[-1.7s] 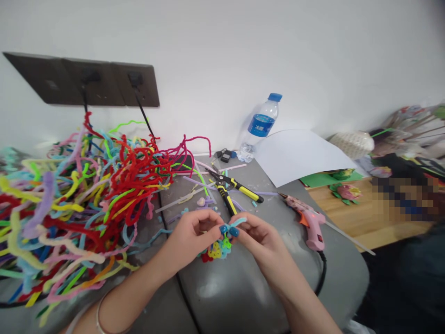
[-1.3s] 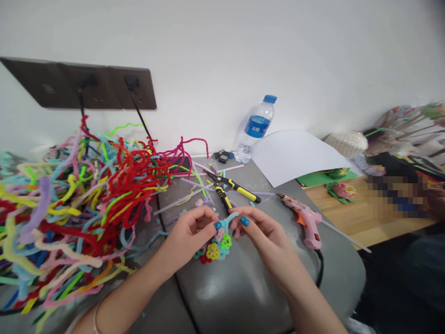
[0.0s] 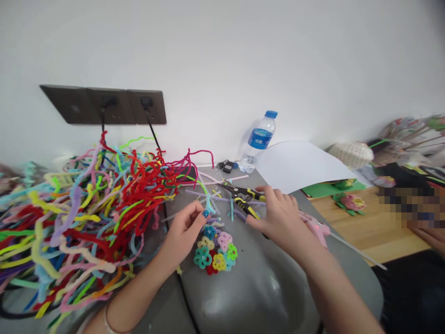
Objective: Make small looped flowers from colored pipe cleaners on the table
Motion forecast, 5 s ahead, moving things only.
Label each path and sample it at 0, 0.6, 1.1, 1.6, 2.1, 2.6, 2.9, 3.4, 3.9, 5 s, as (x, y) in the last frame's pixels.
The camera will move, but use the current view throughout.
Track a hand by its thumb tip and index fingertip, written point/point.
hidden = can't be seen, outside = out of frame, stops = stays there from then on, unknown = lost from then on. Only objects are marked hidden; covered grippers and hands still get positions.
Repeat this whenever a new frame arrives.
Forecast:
light blue pipe cleaner piece: (209, 207) (210, 205) (219, 196) (235, 200) (235, 201) (235, 201) (231, 201) (234, 215) (232, 215) (225, 203)
yellow and black pliers: (243, 197) (249, 215) (256, 240) (258, 246) (261, 247) (259, 245) (269, 235) (269, 250) (268, 252) (253, 239)
left hand: (210, 211)/(201, 224) (209, 210)/(207, 218) (223, 198)/(219, 214) (235, 204)/(235, 218) (236, 205)/(237, 219) (236, 206)/(236, 219) (233, 203)/(229, 219) (240, 213)/(224, 224) (233, 216)/(222, 225) (225, 205)/(219, 218)

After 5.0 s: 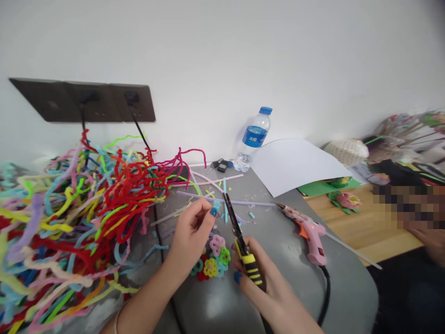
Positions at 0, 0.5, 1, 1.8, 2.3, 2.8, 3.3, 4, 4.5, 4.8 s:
light blue pipe cleaner piece: (216, 206) (213, 206) (183, 183) (186, 223) stops
yellow and black pliers: (243, 249) (234, 256) (255, 240) (263, 243) (260, 244) (260, 245) (260, 246) (265, 264) (260, 268) (258, 269)
pale yellow pipe cleaner strand: (175, 212) (175, 212) (175, 212) (175, 212) (184, 204) (184, 204) (193, 202) (240, 218) (240, 221) (238, 223)
left hand: (215, 209)/(209, 223) (210, 212)/(204, 228) (183, 193)/(180, 200) (182, 217)/(186, 217) (179, 214)/(183, 213) (178, 215)/(181, 215) (188, 206)/(193, 208) (221, 221)/(230, 223) (224, 223)/(234, 225) (225, 224)/(234, 228)
right hand: (236, 276)/(231, 260) (227, 282)/(225, 269) (247, 259)/(241, 245) (259, 258)/(251, 244) (255, 260)/(247, 244) (256, 261)/(247, 243) (256, 262)/(247, 242) (269, 297)/(251, 272) (267, 309)/(257, 288) (261, 306)/(257, 290)

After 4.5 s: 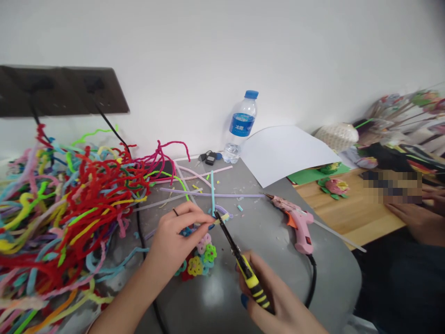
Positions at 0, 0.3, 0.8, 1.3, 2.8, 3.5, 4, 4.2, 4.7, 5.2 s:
light blue pipe cleaner piece: (186, 232) (186, 232) (186, 232) (186, 232) (204, 217) (213, 231) (213, 236) (212, 236) (214, 240) (216, 237)
yellow and black pliers: (243, 265) (242, 266) (248, 255) (227, 179) (218, 182) stops
pale yellow pipe cleaner strand: (212, 224) (211, 225) (165, 193) (161, 203) stops
tiny pale yellow pipe cleaner snippet: (225, 216) (225, 216) (221, 227) (221, 227) (219, 225) (213, 238) (215, 238) (219, 240) (227, 244) (234, 247)
left hand: (206, 221)/(215, 223) (207, 222)/(216, 226) (160, 195)/(169, 191) (156, 203)/(164, 195) (202, 220)/(205, 211) (206, 230)/(212, 231) (207, 234)/(214, 233) (207, 233)/(215, 234) (207, 237)/(215, 238) (208, 234)/(209, 233)
right hand: (250, 306)/(240, 285) (245, 303)/(241, 287) (238, 277)/(234, 271) (230, 196)/(233, 182) (225, 227)/(224, 228) (214, 238)/(221, 236) (216, 237)/(223, 223) (217, 238)/(223, 221) (218, 238)/(218, 220) (241, 248)/(235, 246)

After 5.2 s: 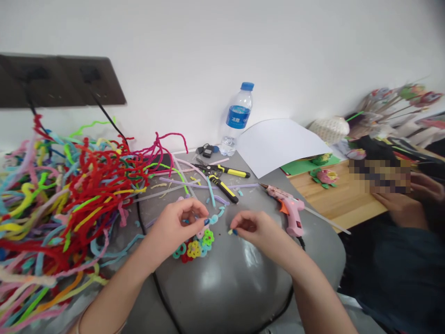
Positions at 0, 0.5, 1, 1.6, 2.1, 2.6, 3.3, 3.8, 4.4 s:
light blue pipe cleaner piece: (213, 219) (227, 229) (236, 237) (218, 212) stops
pink hot glue gun: (288, 203) (288, 203) (288, 203) (290, 203) (323, 219) (278, 226) (274, 226) (275, 225) (280, 228)
tiny pale yellow pipe cleaner snippet: (230, 232) hidden hidden (234, 220) stops
left hand: (206, 219)/(206, 218) (222, 233)/(212, 230) (223, 236)/(232, 243) (207, 209)/(211, 212) (204, 209)/(205, 213) (205, 211)/(208, 213) (204, 212)/(209, 212) (202, 211)/(207, 211) (205, 213)/(210, 214)
right hand: (237, 232)/(231, 231) (232, 225)/(232, 234) (234, 225)/(242, 243) (284, 220)/(293, 233) (301, 237)/(293, 244) (280, 238)/(264, 266) (275, 239)/(259, 264) (275, 239)/(260, 263) (279, 241)/(266, 268)

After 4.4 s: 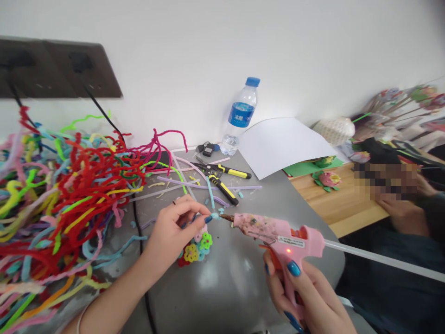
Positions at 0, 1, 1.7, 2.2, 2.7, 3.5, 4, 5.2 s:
light blue pipe cleaner piece: (215, 216) (206, 207) (206, 207) (207, 208) (209, 210) (209, 211) (213, 216) (216, 222)
pink hot glue gun: (283, 238) (307, 220) (301, 213) (301, 212) (301, 206) (268, 198) stops
tiny pale yellow pipe cleaner snippet: (233, 223) (233, 223) (233, 223) (233, 223) (233, 223) (233, 221) (246, 223) (215, 216)
left hand: (203, 217)/(209, 219) (197, 208)/(199, 209) (201, 207)/(198, 208) (198, 210)/(198, 210) (197, 210)/(197, 212) (199, 211)/(200, 213) (203, 216)/(205, 219) (211, 222)/(211, 225)
right hand: (282, 252)/(266, 277) (302, 212)/(295, 230) (295, 220)/(298, 242) (286, 223)/(295, 239) (281, 221)/(299, 230) (235, 223)/(236, 226) (246, 225)/(250, 229) (223, 216)/(224, 224)

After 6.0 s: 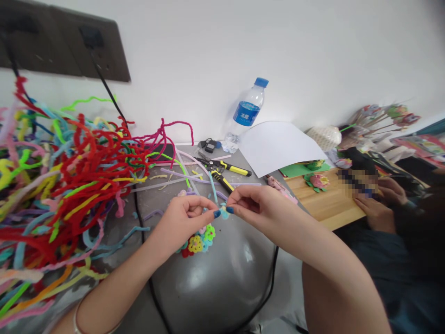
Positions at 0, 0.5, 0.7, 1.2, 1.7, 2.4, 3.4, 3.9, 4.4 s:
light blue pipe cleaner piece: (224, 213) (224, 212) (224, 212) (224, 213) (224, 213) (224, 213) (177, 168) (206, 193) (209, 198)
pink hot glue gun: (281, 189) (281, 189) (281, 189) (281, 189) (281, 189) (281, 189) (281, 189) (326, 213) (355, 252)
left hand: (220, 214)/(217, 215) (219, 212)/(217, 215) (219, 213)/(217, 216) (219, 212)/(217, 216) (221, 213)/(217, 217) (222, 214)/(217, 218) (179, 172)/(171, 172) (204, 197)/(197, 192) (210, 203)/(202, 198)
right hand: (230, 206)/(232, 216) (232, 203)/(233, 211) (231, 203)/(233, 209) (231, 208)/(230, 214) (231, 209)/(230, 214) (231, 211)/(230, 215) (284, 241)/(298, 258) (274, 205)/(284, 228) (288, 221)/(305, 249)

